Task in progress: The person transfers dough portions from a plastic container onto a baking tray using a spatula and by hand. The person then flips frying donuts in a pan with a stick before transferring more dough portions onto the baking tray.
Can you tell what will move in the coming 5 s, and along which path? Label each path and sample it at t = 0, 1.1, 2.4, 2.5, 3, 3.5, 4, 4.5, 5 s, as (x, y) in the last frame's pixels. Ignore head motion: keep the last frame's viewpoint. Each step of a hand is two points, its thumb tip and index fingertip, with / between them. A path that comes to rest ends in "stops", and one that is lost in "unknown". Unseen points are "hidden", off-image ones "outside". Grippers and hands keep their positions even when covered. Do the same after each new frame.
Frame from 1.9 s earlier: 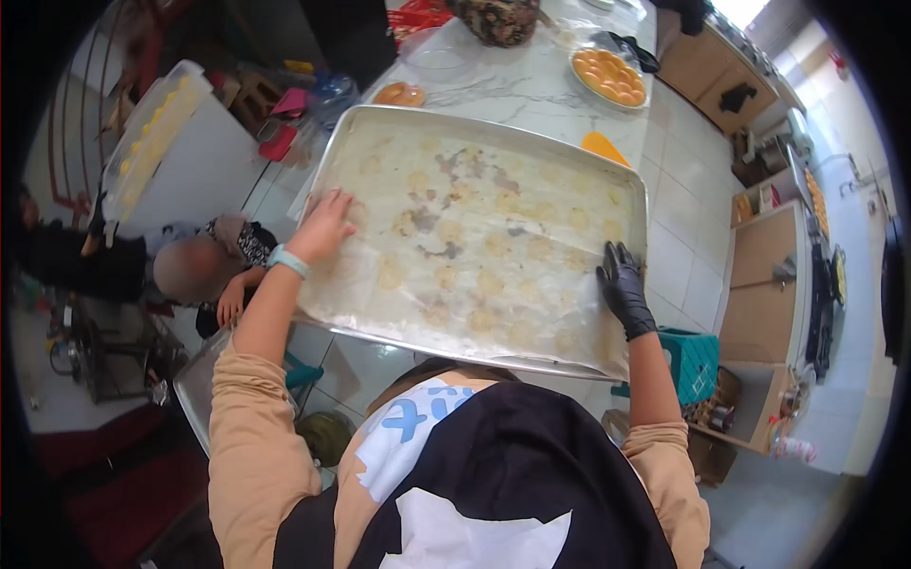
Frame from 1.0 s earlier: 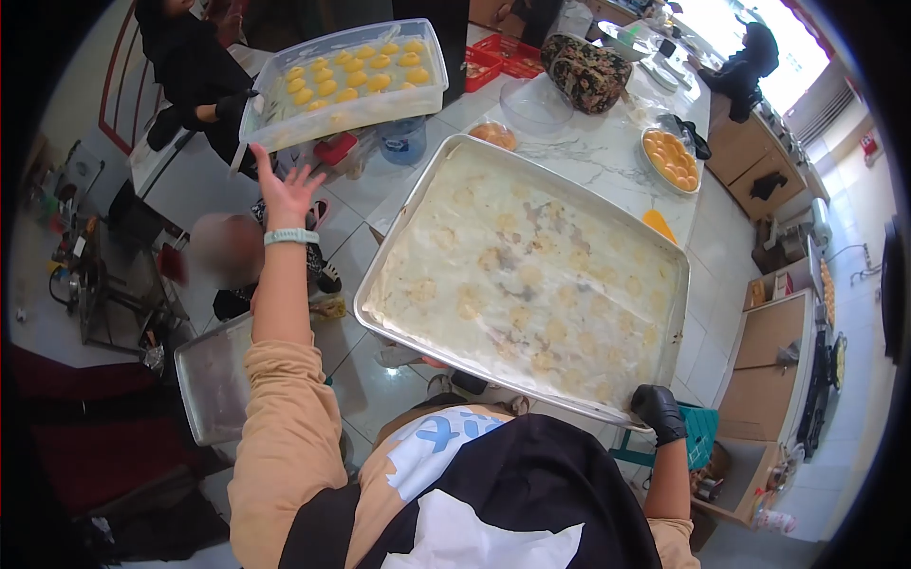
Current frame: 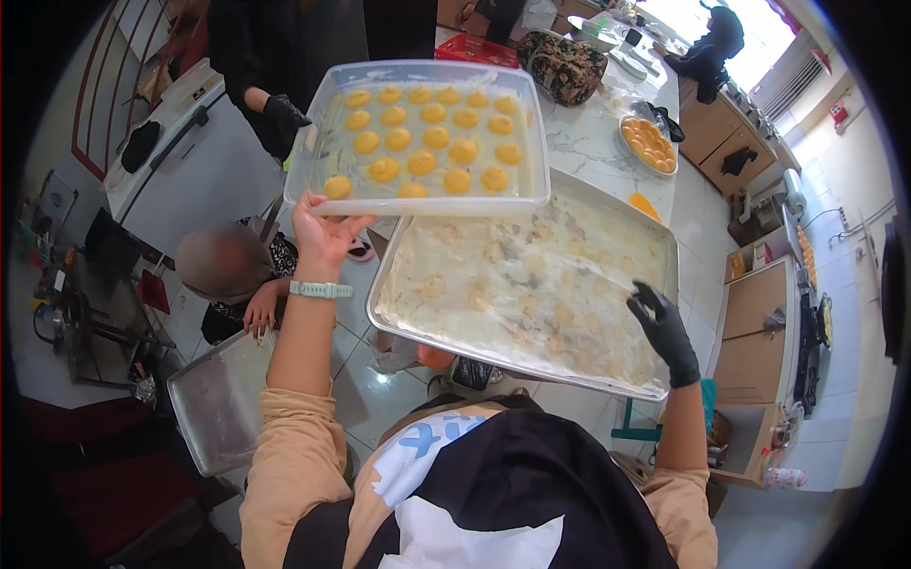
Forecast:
clear plastic container: (421, 138) (354, 290) (420, 327) (432, 328) (468, 339) (485, 344) (492, 344) (500, 335) (501, 350)
green-handled metal spatula: hidden (328, 87) (448, 269) (464, 289) (440, 303) (436, 301) (446, 314) (460, 312) (406, 343)
yellow dough portion: (357, 98) (269, 285) (322, 345) (329, 351) (367, 372) (359, 360) (378, 359) (381, 373) (369, 369)
yellow dough portion: (390, 94) (292, 261) (337, 315) (347, 321) (382, 345) (369, 324) (395, 322) (396, 320) (389, 327)
left hand: (320, 194)/(344, 184) (286, 363)/(301, 330) (408, 419)/(384, 386) (427, 417)/(395, 385) (481, 406)/(401, 392) (344, 371)/(327, 344) (368, 365)/(350, 340) (368, 373)/(350, 343) (362, 380)/(351, 350)
right hand: (631, 304)/(637, 283) (521, 249)/(498, 242) (454, 272)/(451, 270) (453, 291)/(436, 283) (414, 326)/(398, 326) (414, 333)/(412, 330) (410, 351)/(383, 338) (434, 340)/(408, 315) (391, 368)/(387, 353)

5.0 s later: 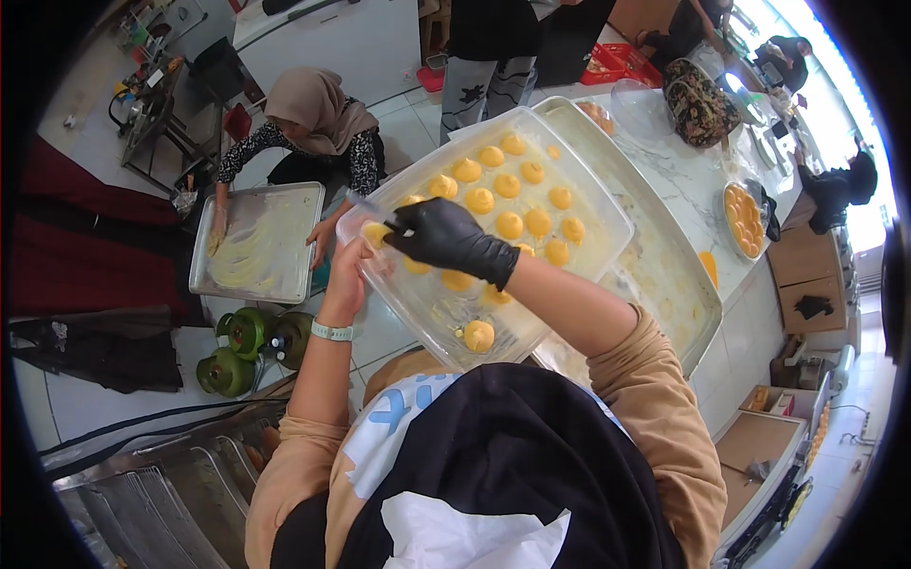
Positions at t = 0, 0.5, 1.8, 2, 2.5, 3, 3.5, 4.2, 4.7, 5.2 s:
clear plastic container: (485, 239) (484, 238) (433, 224) (434, 226) (446, 225) (442, 233) (451, 234) (463, 232) (472, 230) (387, 226)
green-handled metal spatula: (420, 230) (407, 256) (584, 143) (588, 143) (472, 212) (453, 210) (434, 221) (387, 247) (412, 200) (609, 165)
yellow dough portion: (374, 233) hidden (561, 135) stops
yellow dough portion: (411, 202) (410, 210) (345, 212) (346, 212) (363, 221) (361, 229) (349, 271) (354, 273) (356, 221) (567, 140)
left hand: (364, 244)/(372, 218) (351, 247)/(356, 222) (299, 258)/(301, 227) (301, 256)/(304, 229) (325, 275)/(319, 245) (330, 289)/(322, 251) (337, 284)/(332, 245) (336, 272)/(335, 242) (357, 276)/(362, 256) (277, 299)/(287, 271)
right hand: (394, 243)/(399, 231) (379, 276)/(370, 248) (554, 146)/(570, 121) (561, 135)/(575, 119) (435, 227)/(427, 222) (420, 226)/(397, 226) (395, 250)/(398, 222) (369, 283)/(360, 259) (369, 239)/(372, 215) (564, 136)/(565, 137)

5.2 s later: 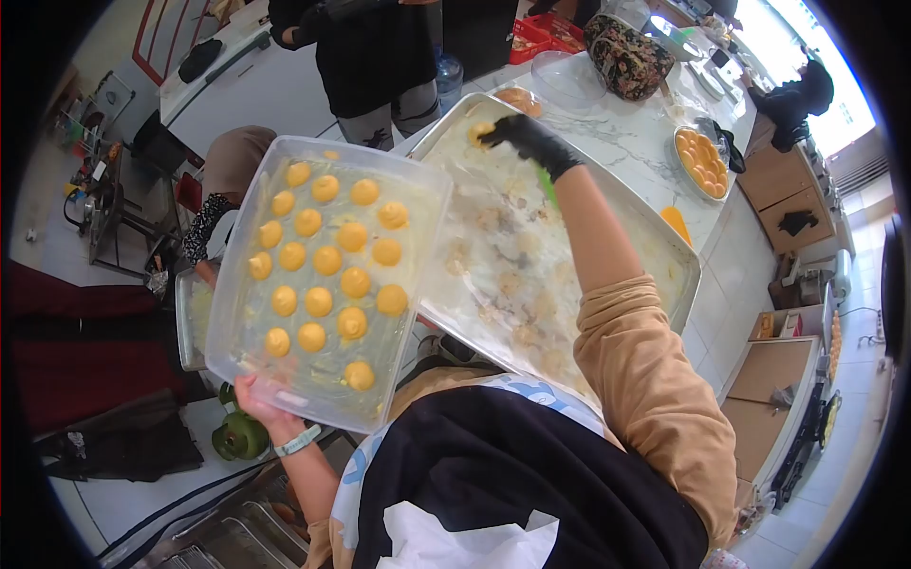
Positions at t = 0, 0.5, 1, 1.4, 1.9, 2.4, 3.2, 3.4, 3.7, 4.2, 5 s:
clear plastic container: (330, 277) (341, 300) (364, 282) (395, 266) (499, 269) (645, 348) (634, 368) (629, 366) (627, 372) (627, 362) (625, 355)
green-handled metal spatula: (532, 154) (497, 152) (413, 219) (568, 263) (604, 304) (710, 403) (650, 361) (634, 356) (615, 347) (648, 354) (645, 350)
yellow dough portion: (485, 138) (455, 162) stops
yellow dough portion: hidden hidden hidden hidden hidden (652, 269) (624, 301) (612, 300) (607, 306) (629, 293) (624, 289)
left hand: (248, 374)/(252, 344) (246, 385)/(256, 353) (272, 350)/(278, 324) (317, 360)/(298, 342) (372, 311)/(374, 288) (593, 304)/(594, 312) (590, 358)/(596, 326) (577, 359)/(588, 330) (570, 368)/(582, 348) (568, 360)/(582, 338) (564, 355)/(576, 336)
right hand: (479, 137)/(482, 137) (454, 140)/(470, 131) (367, 227)/(349, 202) (522, 230)/(535, 209) (580, 301)/(584, 280) (698, 387)/(702, 373) (634, 355)/(620, 330) (611, 344)/(604, 332) (594, 336)/(585, 311) (631, 345)/(622, 336) (627, 333)/(624, 326)

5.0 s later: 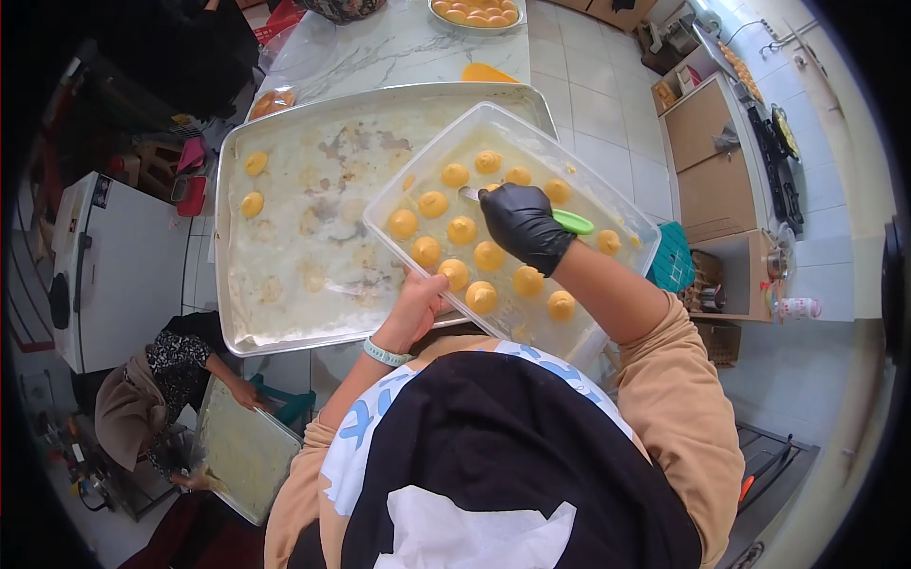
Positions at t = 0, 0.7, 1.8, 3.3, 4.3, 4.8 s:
clear plastic container: (510, 230) (511, 232) (503, 227) (488, 207) (496, 213) (487, 209)
green-handled metal spatula: (527, 209) (564, 185) (578, 202) (578, 228) (614, 189) (588, 193)
yellow dough portion: (455, 175) (473, 149) (457, 142) (426, 135) (439, 137) (426, 135)
right hand: (493, 209)/(487, 205) (528, 185)/(530, 187) (548, 197)/(545, 196) (548, 215)/(539, 206) (575, 179)/(572, 173) (548, 177)/(545, 170)

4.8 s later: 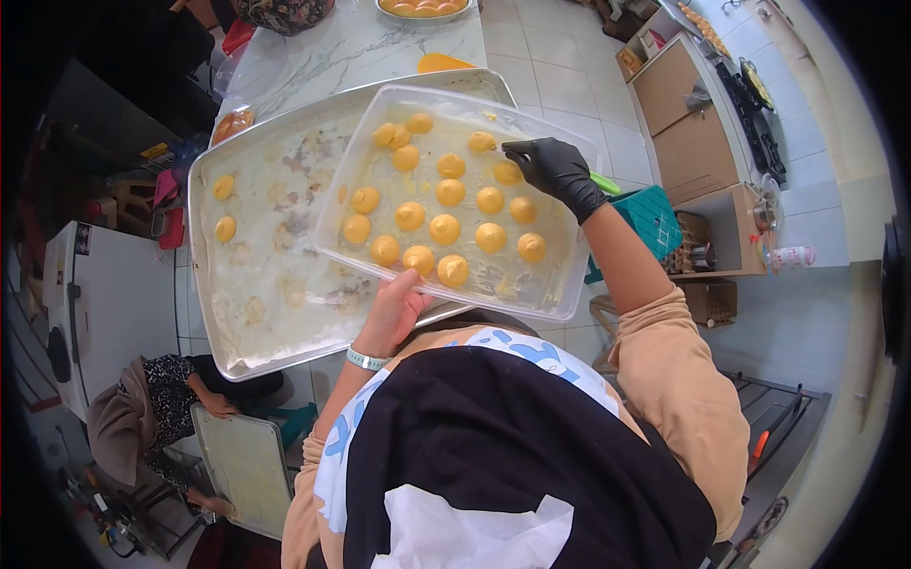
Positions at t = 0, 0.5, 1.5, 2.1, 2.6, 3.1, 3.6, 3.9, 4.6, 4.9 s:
clear plastic container: (455, 199) (452, 194) (441, 183) (438, 184) (433, 185) (429, 185) (425, 180) (426, 181) (413, 182) (411, 181)
green-handled metal spatula: (558, 168) (583, 194) (569, 167) (560, 145) (550, 130) (529, 151) (562, 186) (557, 191) (538, 184) (527, 184)
yellow dough portion: (383, 134) (373, 137) (348, 142) (341, 145) (336, 147) (335, 147) (336, 144) (334, 146) (319, 152) (315, 154)
right hand: (515, 158)/(511, 151) (544, 190)/(545, 189) (533, 163)/(531, 161) (525, 152)/(517, 144) (518, 141)/(504, 137) (493, 165)/(479, 160) (522, 178)/(516, 166) (521, 178)/(524, 169) (500, 172)/(499, 173) (492, 161)/(492, 161)

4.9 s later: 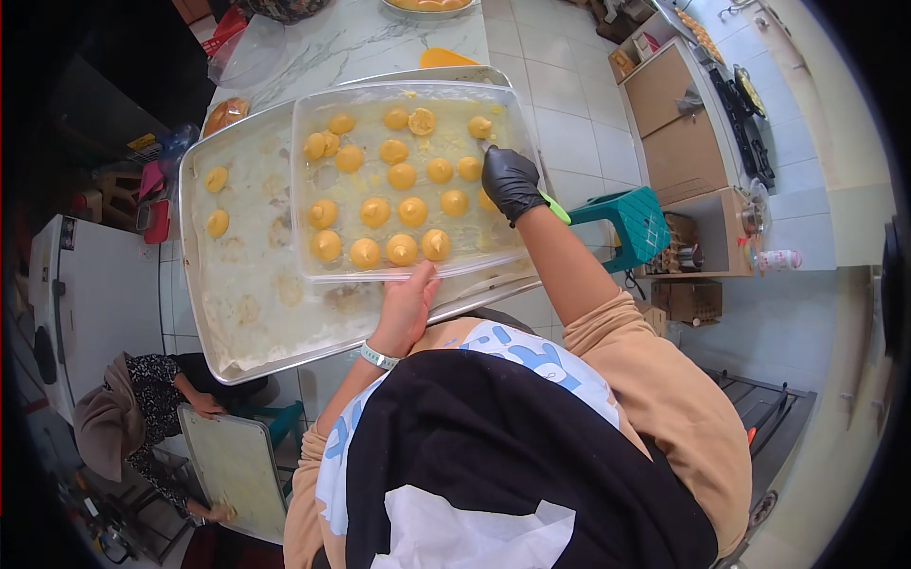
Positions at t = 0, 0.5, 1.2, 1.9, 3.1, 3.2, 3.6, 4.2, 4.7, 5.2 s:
clear plastic container: (413, 178) (413, 181) (416, 182) (415, 170) (258, 306) (248, 316) (217, 371) (207, 468) (214, 456) (213, 454)
green-handled metal spatula: (527, 184) (504, 159) (509, 159) (513, 169) stops
yellow dough portion: (315, 147) (308, 150) (315, 150) (317, 140) (164, 254) (168, 285) (127, 312) (222, 252) (226, 276) (226, 274)
left hand: (430, 264)/(423, 254) (430, 263)/(420, 251) (431, 264)/(421, 253) (398, 247)/(397, 244) (256, 419)/(232, 388) (247, 430)/(225, 399) (224, 479)/(202, 450) (252, 560)/(234, 538) (247, 551)/(228, 528) (247, 550)/(229, 527)
right hand: (492, 160)/(492, 160) (490, 146)/(490, 149) (483, 138)/(482, 142) (544, 132)/(552, 129) (171, 281)/(165, 242) (181, 305)/(166, 275) (120, 323)/(110, 299) (228, 273)/(218, 238) (222, 272)/(213, 243) (219, 243)/(204, 222)

